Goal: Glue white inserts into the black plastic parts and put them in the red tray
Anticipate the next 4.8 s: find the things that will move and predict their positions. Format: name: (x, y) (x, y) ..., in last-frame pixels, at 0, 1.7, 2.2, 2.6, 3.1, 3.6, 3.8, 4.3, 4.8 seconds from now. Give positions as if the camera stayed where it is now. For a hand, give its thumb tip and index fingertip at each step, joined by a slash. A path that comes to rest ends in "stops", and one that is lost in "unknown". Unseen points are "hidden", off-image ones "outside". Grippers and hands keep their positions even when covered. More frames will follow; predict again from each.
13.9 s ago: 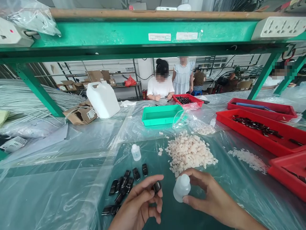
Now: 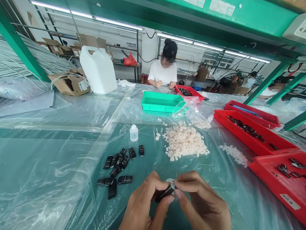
translucent glue squeeze bottle: (170, 184) (170, 184) (170, 184) (170, 184) (170, 184) (170, 184) (173, 182) (178, 171) (181, 171)
black plastic part: (165, 193) (196, 195) hidden hidden hidden hidden hidden hidden hidden
black plastic part: (132, 153) (132, 153) (132, 153) (132, 153) hidden hidden hidden (151, 169) (155, 165)
right hand: (175, 190)/(174, 191) (199, 191)/(199, 189) (244, 128)/(242, 132) (199, 133)/(202, 142) (184, 172)/(178, 168) (174, 209)/(167, 184) (178, 195)/(170, 176) (181, 177)/(179, 169) (183, 176)/(181, 164)

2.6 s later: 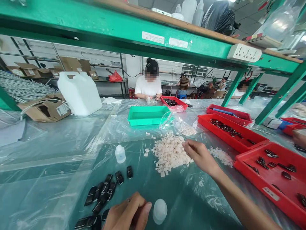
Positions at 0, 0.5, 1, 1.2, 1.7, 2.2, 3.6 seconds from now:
translucent glue squeeze bottle: (160, 211) (160, 211) (160, 211) (161, 204) (165, 190) (167, 189) (177, 198)
black plastic part: (120, 178) hidden hidden hidden (138, 194) (141, 189) (149, 199)
right hand: (181, 145)/(185, 153) (171, 190)/(165, 186) outside/(154, 208) (164, 219)/(156, 197) (165, 197)/(164, 187) (168, 195)/(164, 183) (181, 203)/(172, 187)

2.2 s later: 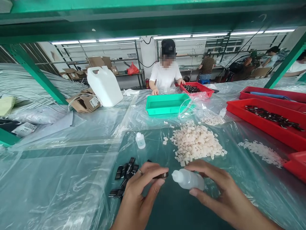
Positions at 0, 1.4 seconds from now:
translucent glue squeeze bottle: (189, 180) (203, 192)
black plastic part: (161, 175) (170, 185)
left hand: (161, 177)/(171, 171) (169, 186)/(177, 179)
right hand: (191, 187)/(186, 174) (207, 199)/(196, 180)

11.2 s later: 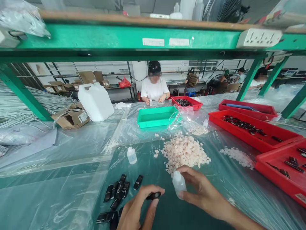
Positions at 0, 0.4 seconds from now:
translucent glue squeeze bottle: (179, 185) (174, 202)
right hand: (177, 195)/(176, 181) (175, 220)/(170, 194)

